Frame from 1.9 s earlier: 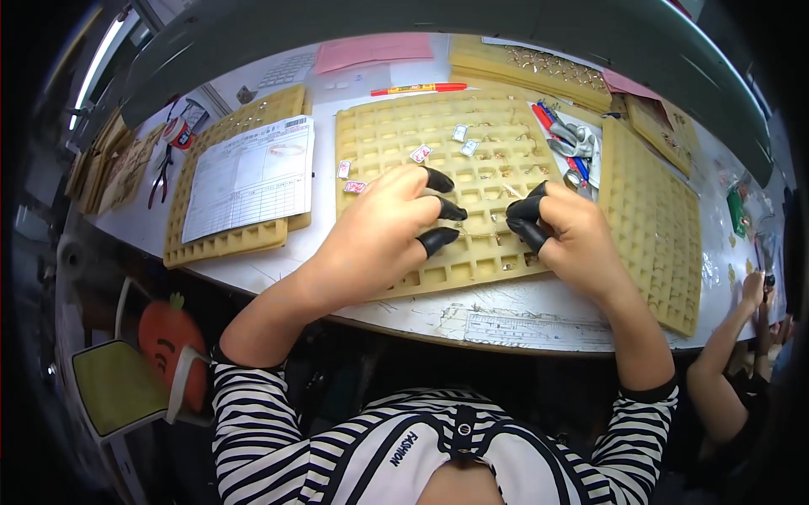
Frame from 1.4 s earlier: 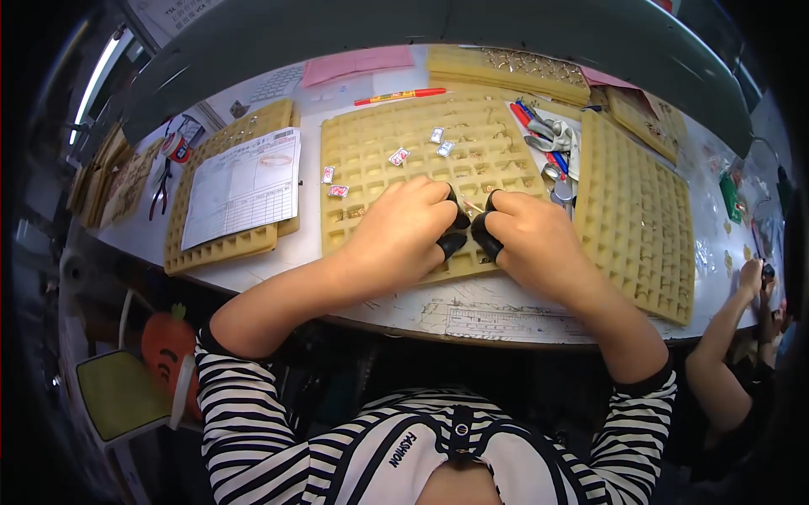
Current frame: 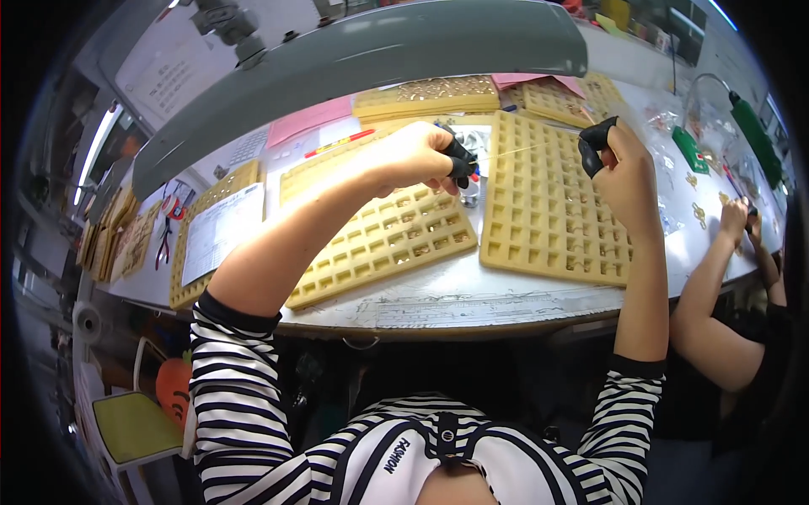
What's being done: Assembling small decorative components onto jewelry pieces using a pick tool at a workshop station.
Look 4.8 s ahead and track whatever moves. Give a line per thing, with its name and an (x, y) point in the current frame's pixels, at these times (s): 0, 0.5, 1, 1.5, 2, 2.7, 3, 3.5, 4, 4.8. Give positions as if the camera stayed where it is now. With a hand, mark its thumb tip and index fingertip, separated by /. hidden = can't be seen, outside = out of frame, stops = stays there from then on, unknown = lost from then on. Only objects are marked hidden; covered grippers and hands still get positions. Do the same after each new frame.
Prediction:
thin pink-tipped pick tool: (588, 116) hidden hidden hidden hidden (541, 116) (458, 142) (409, 190) (391, 179) (404, 192)
thin gold chain bracelet: (522, 149) (575, 137) (573, 126) (575, 129) hidden hidden hidden hidden hidden hidden
left hand: (458, 170)/(464, 173) (518, 118)/(527, 119) (551, 102)/(558, 102) (560, 112)/(564, 113) (503, 118)/(507, 115) (291, 247)/(297, 240) (301, 240)/(303, 237) (299, 242)/(303, 236) (376, 215)/(383, 214) (378, 228)/(387, 235)
right hand: (594, 154)/(598, 147) (629, 147)/(630, 138) (594, 149)/(592, 139) (594, 156)/(591, 147) (602, 154)/(598, 143) (578, 154)/(566, 138) (496, 172)/(499, 166) (442, 214)/(434, 207) (408, 213)/(404, 204) (416, 227)/(399, 210)

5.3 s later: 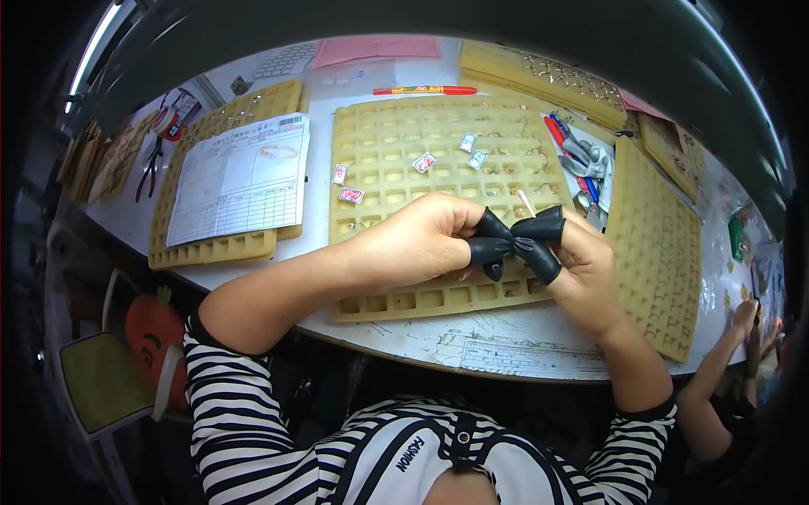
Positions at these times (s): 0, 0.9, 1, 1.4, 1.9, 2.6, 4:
thin pink-tipped pick tool: (527, 203) (614, 153) (630, 148) (665, 140) (680, 142) (532, 200) (540, 198)
thin gold chain bracelet: (513, 244) (549, 200) (559, 196) (577, 187) (596, 199) (511, 244) (519, 242)
left hand: (499, 256)/(503, 258) (486, 227)/(494, 230) (484, 224)/(490, 228) (479, 222)/(486, 228) (489, 225)/(495, 236) (495, 224)/(505, 251) (502, 248)/(507, 254)
right hand: (528, 253)/(524, 234) (617, 193)/(610, 178) (633, 187)/(626, 171) (672, 178)/(663, 160) (677, 179)/(669, 158) (534, 248)/(522, 230) (542, 250)/(532, 231)

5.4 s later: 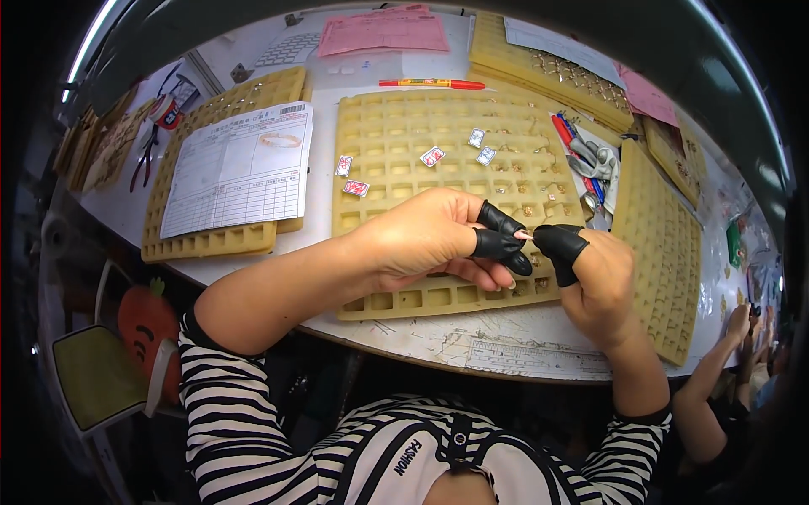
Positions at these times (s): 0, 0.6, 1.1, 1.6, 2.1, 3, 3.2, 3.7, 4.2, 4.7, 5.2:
thin pink-tipped pick tool: (526, 236) (525, 242) (532, 237) (530, 239) (531, 247) (538, 246) (529, 248) (534, 249) (525, 256) (538, 202) (546, 218)
thin gold chain bracelet: (528, 231) (532, 234) (527, 241) (530, 247) (528, 243) (526, 248) (526, 253) (529, 253) (529, 260) (524, 254) (528, 246)
left hand: (512, 238)/(519, 241) (515, 243)/(519, 245) (516, 242)/(520, 244) (512, 244)/(519, 244) stops
right hand: (569, 266)/(550, 236) (563, 263)/(551, 240) (566, 259)/(553, 236) (566, 263)/(550, 237) (574, 268)/(552, 241) (570, 264)/(557, 245) (569, 264)/(550, 243) (562, 263)/(553, 247) (561, 270)/(551, 253) (550, 267)/(529, 233) (547, 259)/(542, 244)

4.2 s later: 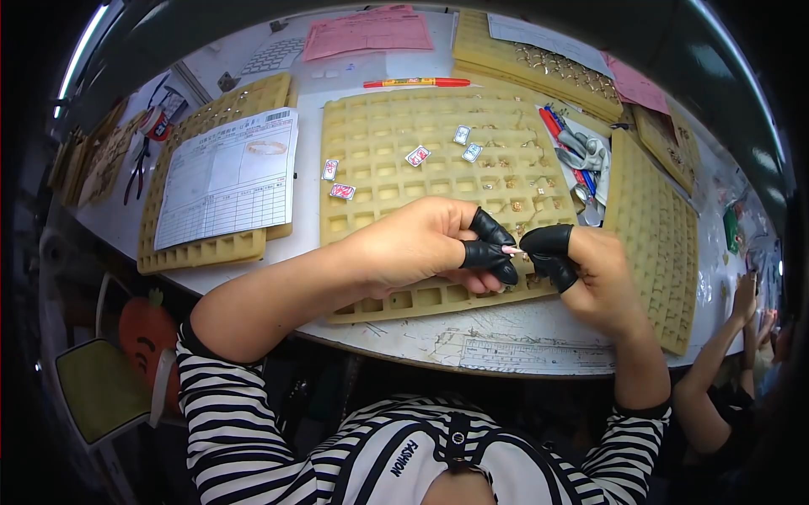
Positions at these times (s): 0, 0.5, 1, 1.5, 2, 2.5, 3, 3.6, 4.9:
thin pink-tipped pick tool: (514, 251) (525, 196) (533, 213) (533, 208) (525, 227) (520, 224) (519, 219) (526, 215) (530, 218)
thin gold chain bracelet: (518, 255) (514, 250) (517, 242) (517, 241) (517, 233) (516, 233) (516, 241) stops
left hand: (501, 250)/(508, 253) (498, 250)/(503, 250) (498, 245)/(503, 251) (502, 246)/(503, 252) (504, 230)/(509, 233) (503, 234)/(507, 234) (500, 239)/(502, 251) stops
right hand: (552, 264)/(540, 247) (540, 262)/(518, 228) (537, 254)/(531, 239) (537, 248)/(532, 232) (540, 257)/(542, 230) (538, 256)/(537, 228) (525, 260)/(516, 234) (534, 253)/(526, 237) (537, 256)/(531, 243)

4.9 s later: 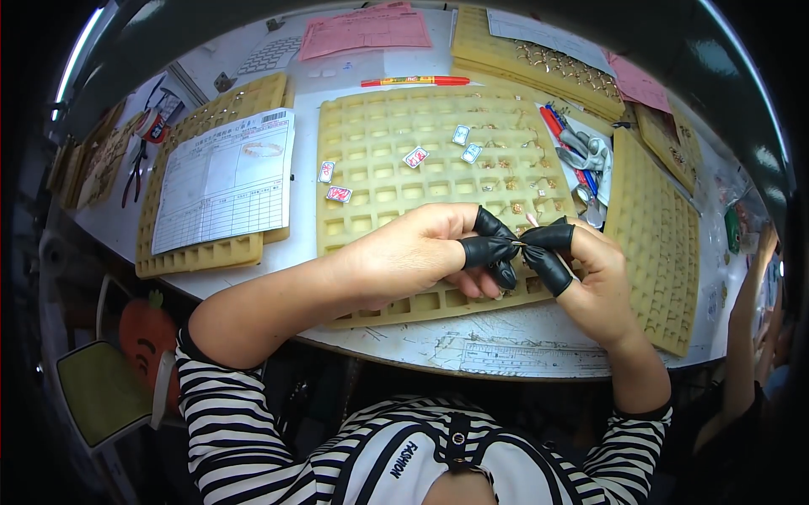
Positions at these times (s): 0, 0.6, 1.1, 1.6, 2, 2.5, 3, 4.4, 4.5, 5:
thin pink-tipped pick tool: (532, 221) (532, 220) (530, 228) (548, 182) hidden hidden hidden hidden hidden hidden
thin gold chain bracelet: (517, 244) (517, 243) (517, 247) (534, 200) hidden hidden hidden hidden hidden hidden
left hand: (500, 243)/(503, 255) (496, 245)/(502, 255) (496, 248)/(506, 255) (519, 197)/(528, 210) (517, 155)/(531, 187) (494, 171)/(499, 174) (434, 193)/(443, 188) (396, 162)/(420, 145) (425, 152)/(444, 138) (647, 161)/(643, 155)
right hand: (540, 259)/(533, 246) (538, 261)/(533, 245) (540, 267)/(530, 252) (556, 228)/(543, 207) (579, 200)/(569, 188) (575, 252)/(562, 237) (574, 262)/(564, 241) (618, 194)/(599, 173) (642, 194)/(630, 176) (703, 186)/(697, 173)

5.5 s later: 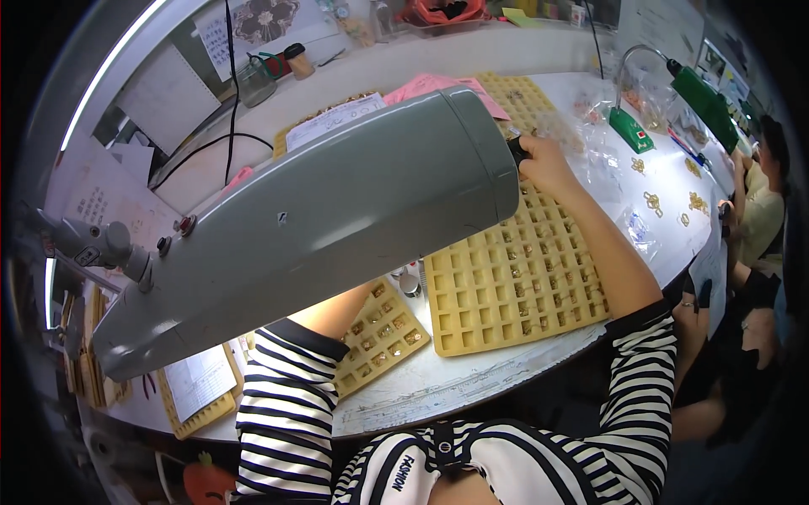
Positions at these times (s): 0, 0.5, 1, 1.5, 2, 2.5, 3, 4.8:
thin pink-tipped pick tool: hidden hidden hidden (374, 344) (364, 311) hidden hidden hidden
thin gold chain bracelet: hidden hidden hidden hidden (362, 326) (351, 325) (353, 309) (354, 298)
left hand: (474, 169)/(472, 168) (454, 168)/(453, 166) (306, 262)/(312, 252) (299, 301)/(306, 289) (338, 337)/(352, 309) (337, 350)/(346, 351) (335, 342)/(348, 337) (318, 326)/(343, 334)
right hand: (516, 160)/(512, 157) (513, 168)/(508, 158) (426, 251)/(413, 245) (404, 358)/(406, 354) (395, 333)/(398, 332) (372, 322)/(358, 310) (376, 296)/(369, 290) (399, 257)/(390, 251)

